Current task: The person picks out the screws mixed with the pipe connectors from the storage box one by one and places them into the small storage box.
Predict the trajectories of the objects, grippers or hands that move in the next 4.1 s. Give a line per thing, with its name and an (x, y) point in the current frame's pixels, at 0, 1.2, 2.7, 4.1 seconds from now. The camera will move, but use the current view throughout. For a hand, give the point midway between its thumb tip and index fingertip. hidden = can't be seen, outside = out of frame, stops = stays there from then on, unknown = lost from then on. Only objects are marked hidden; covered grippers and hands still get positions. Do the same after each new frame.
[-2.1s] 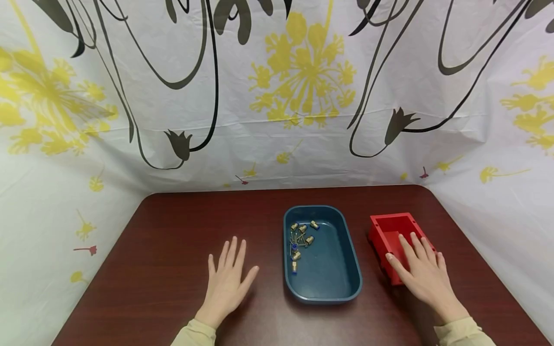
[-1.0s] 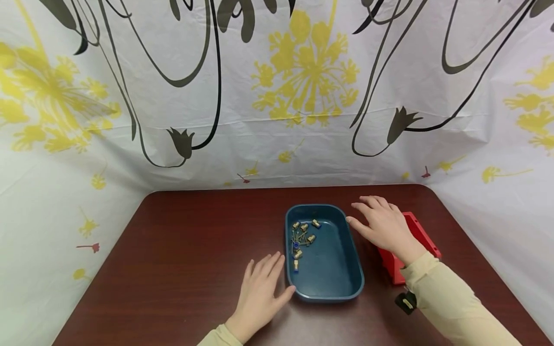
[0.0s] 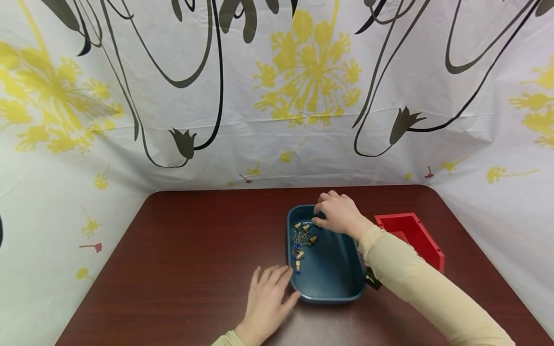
right hand: (318, 219) (309, 241) (310, 244) (313, 233)

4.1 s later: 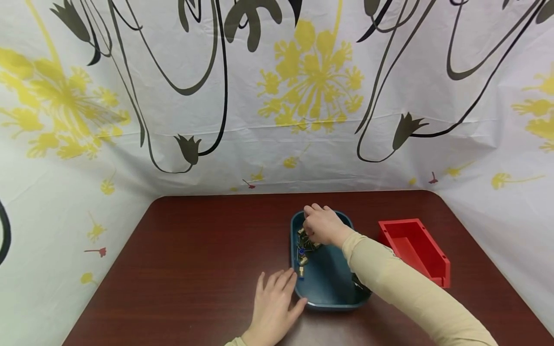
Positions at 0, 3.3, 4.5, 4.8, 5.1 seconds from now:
right hand: (316, 238) (410, 242) (414, 255) (412, 256) (410, 257)

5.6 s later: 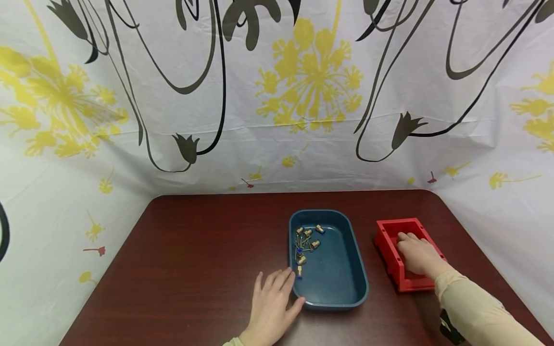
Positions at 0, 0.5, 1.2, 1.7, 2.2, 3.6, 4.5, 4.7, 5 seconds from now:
right hand: (405, 259) (405, 259) (409, 257) (407, 246) (387, 230) (321, 232) (308, 242) stops

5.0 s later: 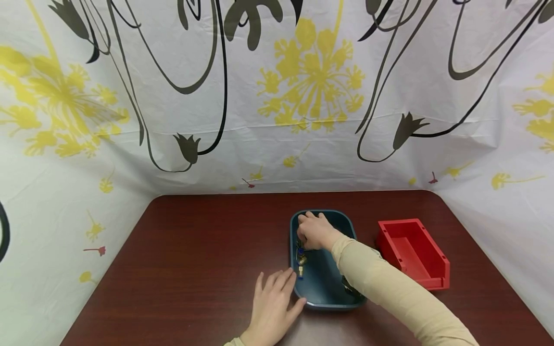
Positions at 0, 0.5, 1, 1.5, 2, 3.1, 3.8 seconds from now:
right hand: (312, 246) (312, 250) (312, 250) (311, 249) (310, 252) (313, 244) (322, 237)

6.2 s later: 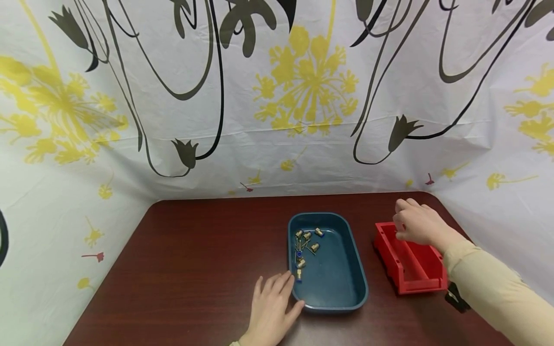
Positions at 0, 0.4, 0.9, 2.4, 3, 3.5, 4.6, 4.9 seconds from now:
right hand: (406, 235) (410, 242) (411, 249) (405, 266) (406, 266) (407, 259) (394, 220) (380, 217)

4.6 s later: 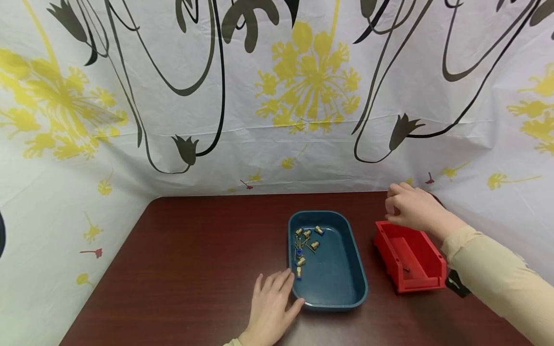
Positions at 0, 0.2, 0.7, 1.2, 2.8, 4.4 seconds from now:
right hand: (395, 219) (381, 216) (354, 218) (331, 227) (309, 245) (313, 248)

